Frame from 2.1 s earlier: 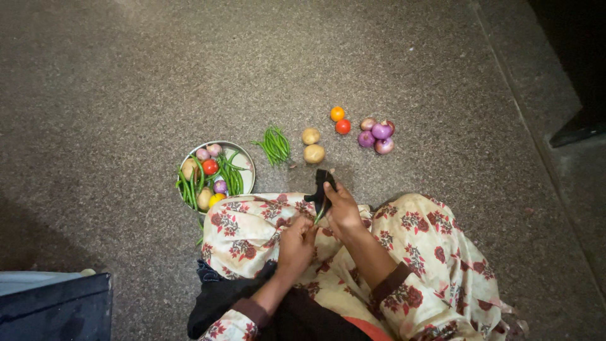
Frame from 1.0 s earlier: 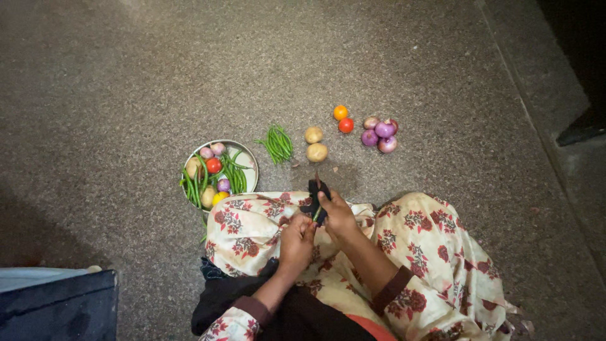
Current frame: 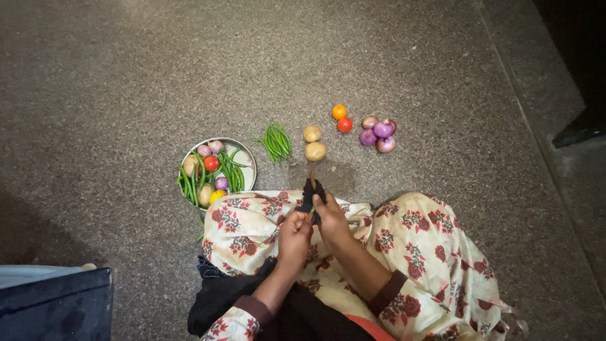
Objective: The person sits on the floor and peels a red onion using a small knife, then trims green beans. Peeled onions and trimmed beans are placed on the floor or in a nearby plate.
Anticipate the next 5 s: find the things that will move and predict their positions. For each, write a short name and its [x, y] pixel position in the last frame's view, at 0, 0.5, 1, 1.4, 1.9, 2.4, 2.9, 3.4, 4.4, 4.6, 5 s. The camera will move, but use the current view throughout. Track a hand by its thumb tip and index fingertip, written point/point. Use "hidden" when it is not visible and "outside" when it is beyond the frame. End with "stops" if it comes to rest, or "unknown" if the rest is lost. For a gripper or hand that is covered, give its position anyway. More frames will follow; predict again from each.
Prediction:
black cloth: [312, 196] [311, 200] [316, 189] [319, 186] [314, 197] [316, 197] [326, 185] [360, 172] [369, 184] stops
reddish-brown chili: [313, 188] [311, 186] [319, 201] [322, 201] [316, 182] [317, 189] [324, 201] [318, 188] [275, 138] [276, 132] [276, 132]
left hand: [309, 218]/[311, 223] [311, 219]/[311, 224] [312, 224]/[310, 227] [313, 223]/[314, 226] [310, 213]/[314, 218] [314, 218]/[314, 221] [311, 222]/[310, 225] [304, 214]/[305, 215] [278, 153]/[276, 155] [283, 152]/[276, 151] [339, 205]/[340, 196]
right hand: [316, 195]/[309, 193] [312, 204]/[306, 201] [321, 187]/[315, 183] [323, 184]/[316, 180] [316, 197]/[310, 196] [319, 193]/[311, 190] [332, 180]/[324, 176] [369, 166]/[362, 163] [364, 181]/[367, 180] stops

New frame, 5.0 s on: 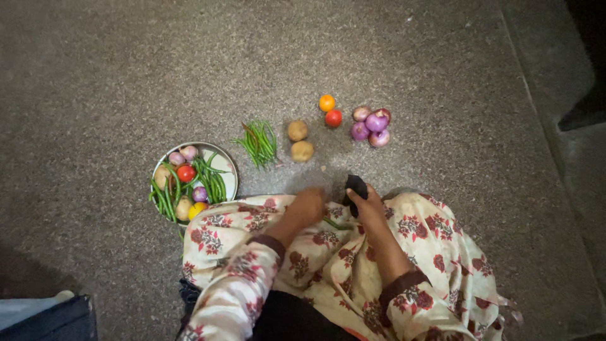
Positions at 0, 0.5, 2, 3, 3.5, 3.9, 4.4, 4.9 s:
black cloth: [355, 191] [352, 191] [323, 218] [310, 207] [309, 217] [314, 206] [320, 195] [309, 210]
green chili: [332, 224] [328, 217] [314, 209] [303, 208] [307, 201] [316, 211] [321, 217] [309, 196]
left hand: [324, 212]/[324, 202] [314, 212]/[314, 209] [290, 216]/[302, 227] [303, 229]/[300, 232] [308, 235]/[306, 234] [311, 239]/[307, 244] [310, 243]/[305, 249] [307, 231]/[303, 237]
right hand: [348, 189]/[349, 186] [348, 188]/[349, 187] [319, 225]/[320, 206] [335, 207]/[315, 202] [312, 220]/[308, 213] [320, 203]/[316, 198] [327, 194]/[323, 189] [315, 210]/[310, 204]

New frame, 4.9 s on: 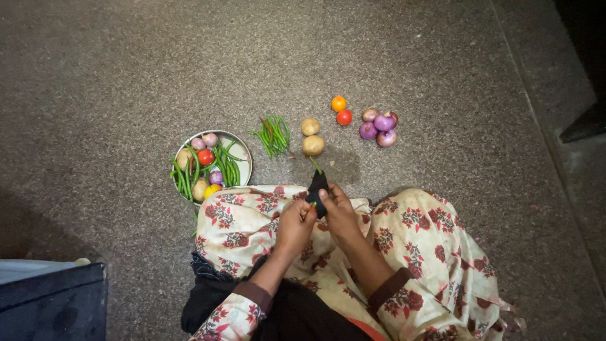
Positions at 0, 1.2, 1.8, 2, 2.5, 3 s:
black cloth: [317, 191] [320, 188] [328, 179] [330, 177] [334, 174] [355, 163]
green chili: [318, 179] [318, 181] [320, 192] stops
left hand: [313, 209]/[309, 214] [314, 208]/[308, 217] [307, 211]/[299, 217] stops
right hand: [322, 191]/[318, 186] [323, 187]/[321, 181] [331, 177]/[328, 174] [334, 174]/[331, 173] [337, 170]/[336, 166] [359, 160]/[356, 157]

